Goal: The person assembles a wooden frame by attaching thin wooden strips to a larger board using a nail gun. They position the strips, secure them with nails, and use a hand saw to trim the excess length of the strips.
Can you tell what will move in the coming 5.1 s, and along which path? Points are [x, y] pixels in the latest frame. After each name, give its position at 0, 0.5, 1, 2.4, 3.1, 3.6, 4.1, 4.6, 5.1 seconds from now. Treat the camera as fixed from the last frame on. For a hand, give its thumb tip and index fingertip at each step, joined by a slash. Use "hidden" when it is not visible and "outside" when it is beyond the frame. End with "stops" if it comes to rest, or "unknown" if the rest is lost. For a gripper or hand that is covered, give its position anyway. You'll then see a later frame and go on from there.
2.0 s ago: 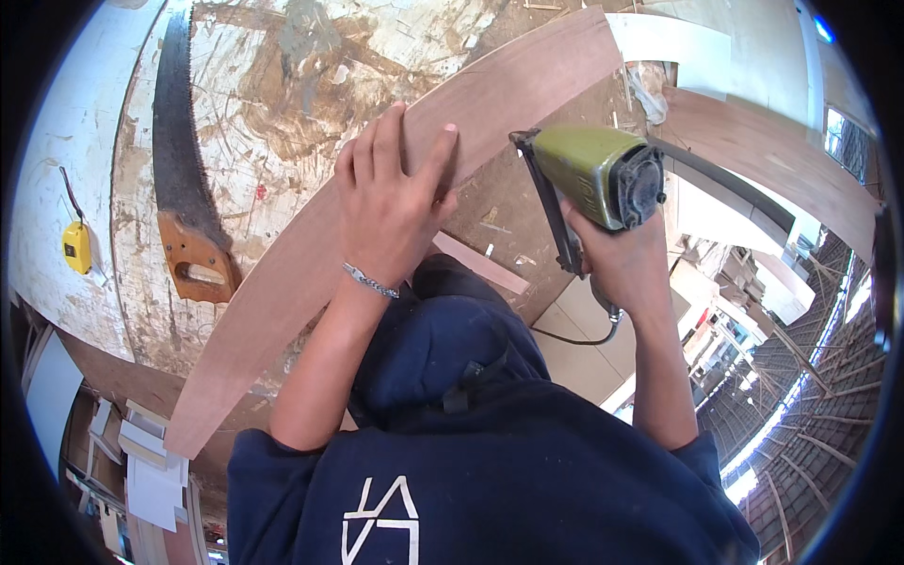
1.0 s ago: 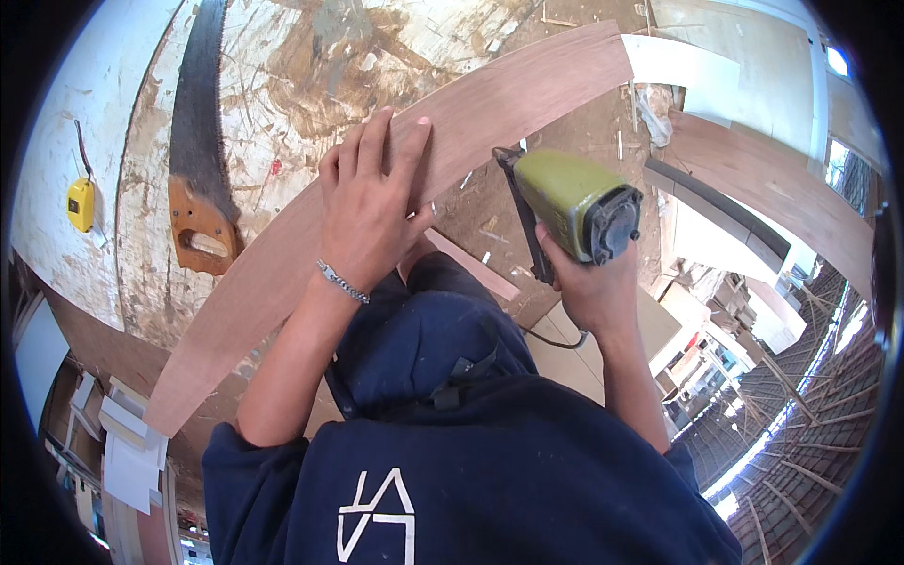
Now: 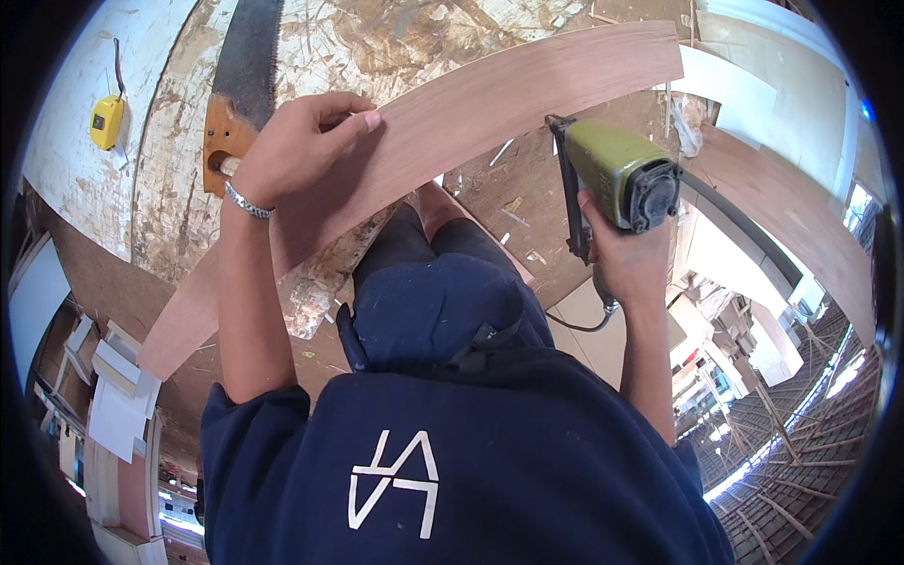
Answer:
green pneumatic nail gun: [612, 177] [532, 216] [535, 215] [511, 191] [506, 190] [567, 239] [724, 134] [718, 113] [720, 118]
wooden frame with white sides: [370, 162] [365, 170] [365, 173] [568, 89] [571, 95] [545, 117] [498, 77] [473, 86] [484, 86]
left hand: [374, 120]/[362, 121] [385, 123]/[365, 115] [384, 128]/[366, 119] [648, 60]/[659, 51] [636, 65]/[669, 56] [609, 72]/[650, 49] [627, 83]/[645, 57] [625, 84]/[649, 56] [627, 86]/[676, 55]
right hand: [579, 202]/[593, 198] [507, 261]/[525, 233] [511, 263]/[526, 229] [514, 230]/[499, 219] [514, 234]/[499, 222] [580, 272]/[578, 245] [711, 145]/[710, 164] [704, 124]/[709, 150] [706, 129]/[711, 160]

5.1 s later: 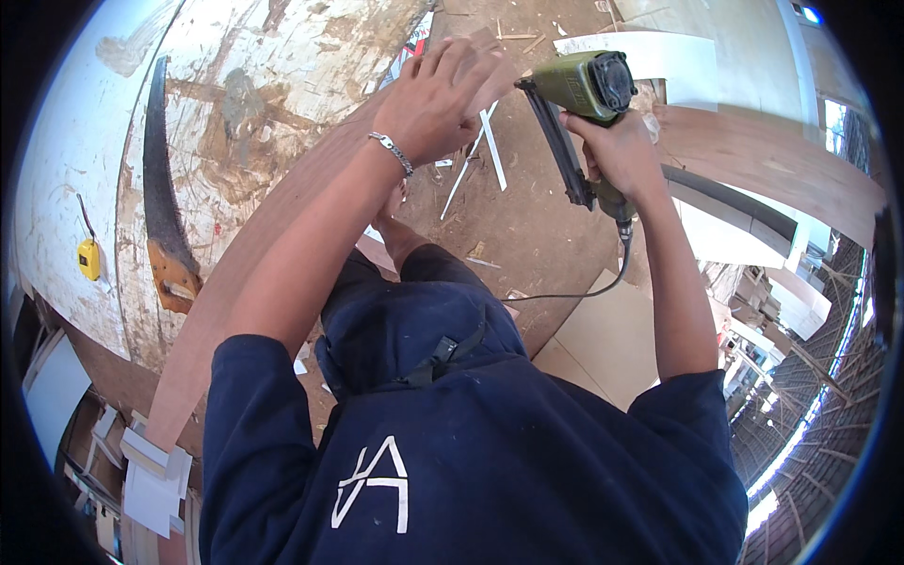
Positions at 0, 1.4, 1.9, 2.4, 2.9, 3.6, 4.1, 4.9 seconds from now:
green pneumatic nail gun: [579, 96] [534, 152] [532, 159] [535, 159] [560, 113] outside [311, 19] [311, 19]
wooden frame with white sides: [311, 184] [310, 208] [311, 207] [313, 205] [269, 257] [230, 293] [214, 312] [212, 340]
left hand: [465, 113]/[495, 54] [306, 193]/[275, 220] [307, 196]/[276, 221] [308, 195]/[277, 221] [308, 188]/[283, 204] [341, 232]/[299, 172] [309, 238]/[281, 223] [209, 386]/[218, 377]
right hand: [564, 118]/[588, 150] [516, 177]/[536, 173] [510, 182]/[527, 176] [511, 180]/[530, 177] [555, 123]/[586, 135] [361, 0]/outside [275, 172]/[302, 151] [258, 312]/[293, 285]

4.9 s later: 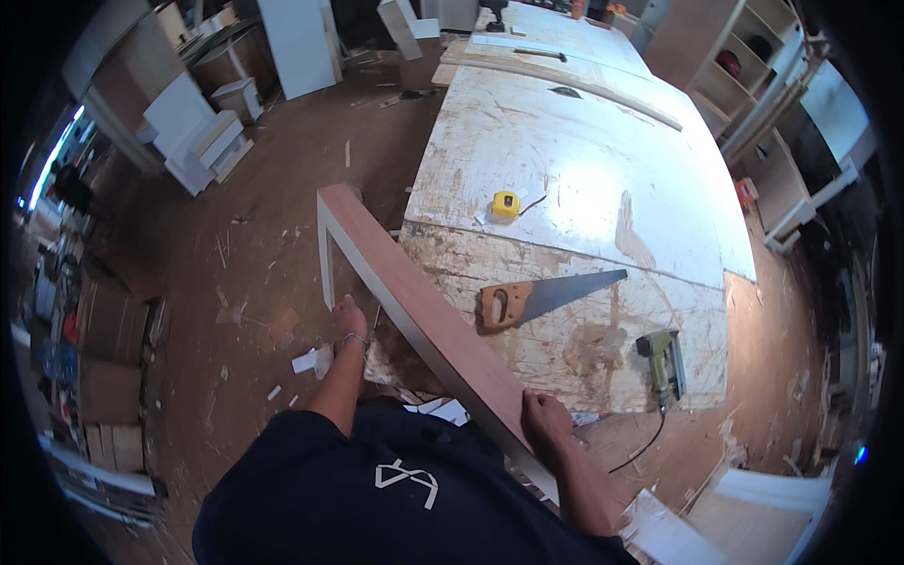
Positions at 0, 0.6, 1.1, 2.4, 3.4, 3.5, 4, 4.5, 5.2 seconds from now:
wooden frame with white sides: [438, 325] [352, 335] [255, 249] [364, 387] [363, 340] [364, 330] [349, 291] [357, 242] [361, 287]
left hand: [348, 293]/[349, 301] [317, 230]/[340, 233] [204, 107]/[236, 84] [397, 345]/[394, 347] [349, 298]/[388, 312] [347, 295]/[388, 310] [341, 266]/[385, 282] [337, 222]/[400, 222] [371, 172]/[399, 131]
right hand: [531, 389]/[534, 406] [390, 425]/[398, 445] [335, 390]/[341, 394] [353, 442]/[358, 442] [359, 362]/[374, 380] [352, 346]/[365, 362] [314, 271]/[329, 279] [309, 248]/[327, 244] [394, 523]/[393, 518]

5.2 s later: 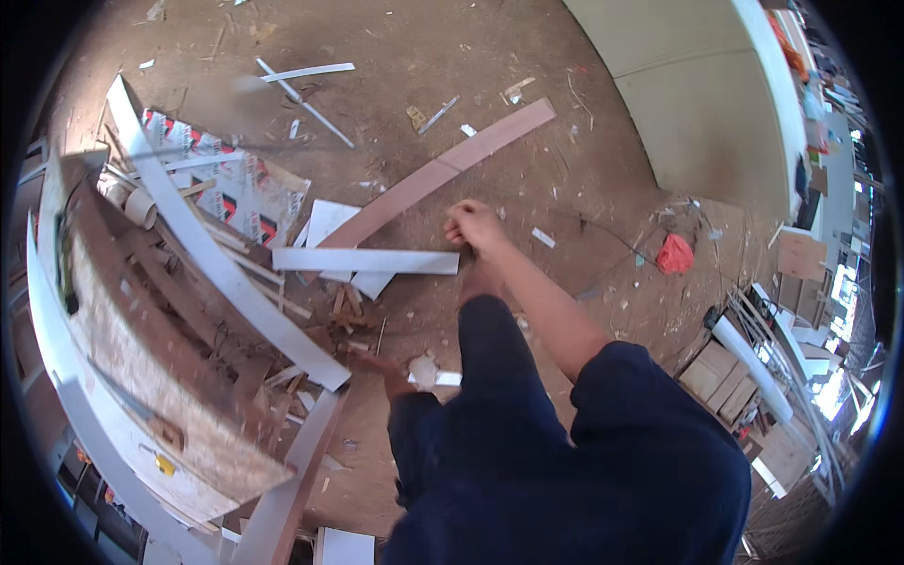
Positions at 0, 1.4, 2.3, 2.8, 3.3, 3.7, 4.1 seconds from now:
wooden frame with white sides: [297, 473] [312, 507] outside outside outside outside outside
long reddish plywood strip: [431, 177] outside outside outside outside outside outside
right hand: [449, 211]/[445, 217] outside unknown

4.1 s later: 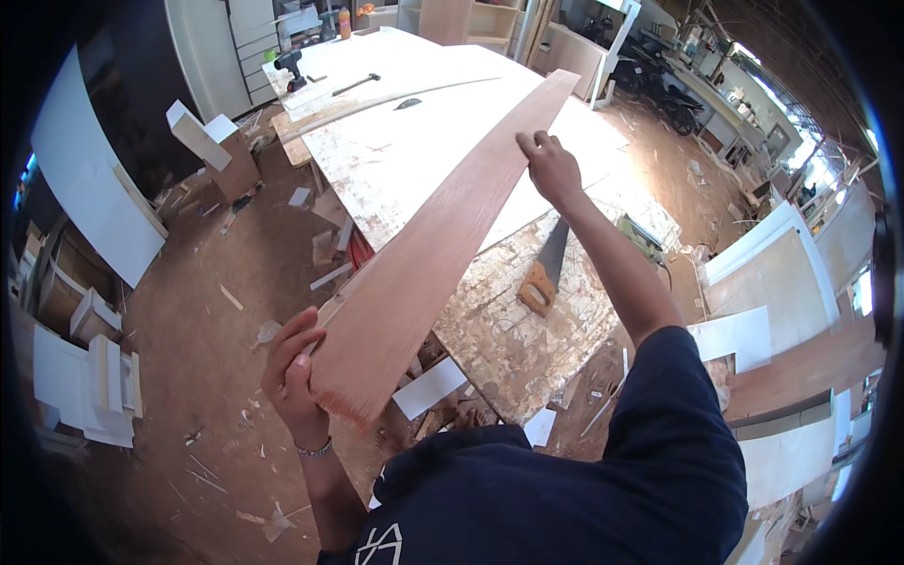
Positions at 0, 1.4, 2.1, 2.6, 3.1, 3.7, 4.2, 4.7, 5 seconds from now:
wooden frame with white sides: [332, 304] [507, 298] [463, 313] [514, 341] [492, 329] [488, 310] [496, 293] [493, 309] [490, 307]
long reddish plywood strip: [445, 240] [570, 282] [591, 300] [614, 328] [590, 314] [580, 310] [572, 301] [564, 289] [560, 292]
left hand: [303, 359]/[318, 331] [516, 321]/[509, 296] [530, 360]/[540, 308] [524, 338]/[540, 298] [510, 305]/[527, 268] [509, 286]/[530, 273] [492, 322]/[529, 263] [506, 347]/[531, 285] [506, 345]/[530, 290]
right hand: [538, 157]/[525, 136] [590, 271]/[588, 269] [620, 297]/[611, 303] [622, 306]/[612, 308] [610, 276]/[606, 281] [603, 274]/[600, 274] [597, 263]/[595, 265] stops

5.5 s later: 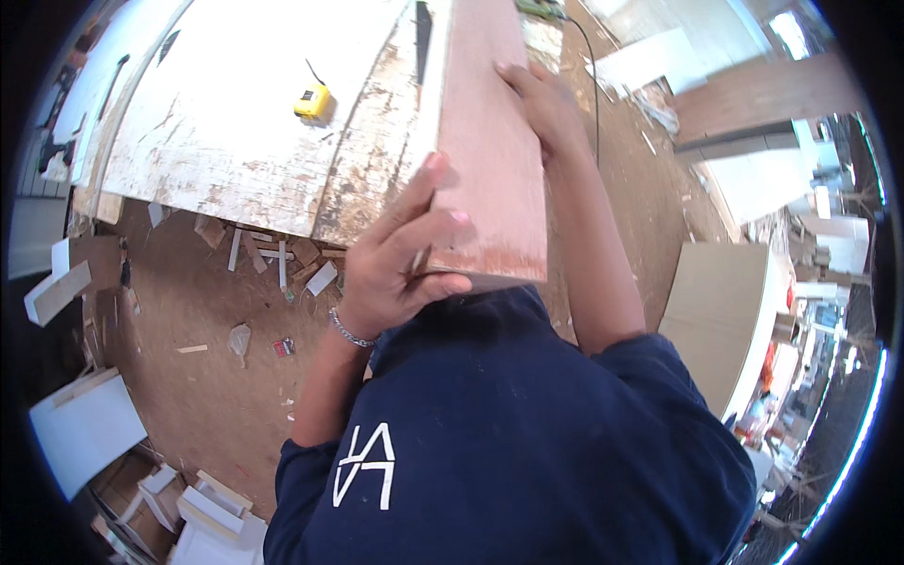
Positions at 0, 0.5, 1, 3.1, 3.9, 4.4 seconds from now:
wooden frame with white sides: [424, 247] [385, 240] [399, 251] [430, 282] [428, 237] [442, 232]
long reddish plywood strip: [487, 141] [499, 127] [481, 140] [487, 89] [488, 135] [490, 131]
left hand: [477, 293]/[462, 216] [481, 275]/[470, 195] [479, 271]/[458, 178] [389, 258]/[391, 245] [462, 268]/[423, 168] [480, 276]/[437, 156]
right hand: [502, 67]/[497, 69] [514, 76]/[508, 79] [550, 128]/[564, 84] [497, 249]/[513, 192] [535, 241]/[547, 174] [552, 239]/[539, 201]

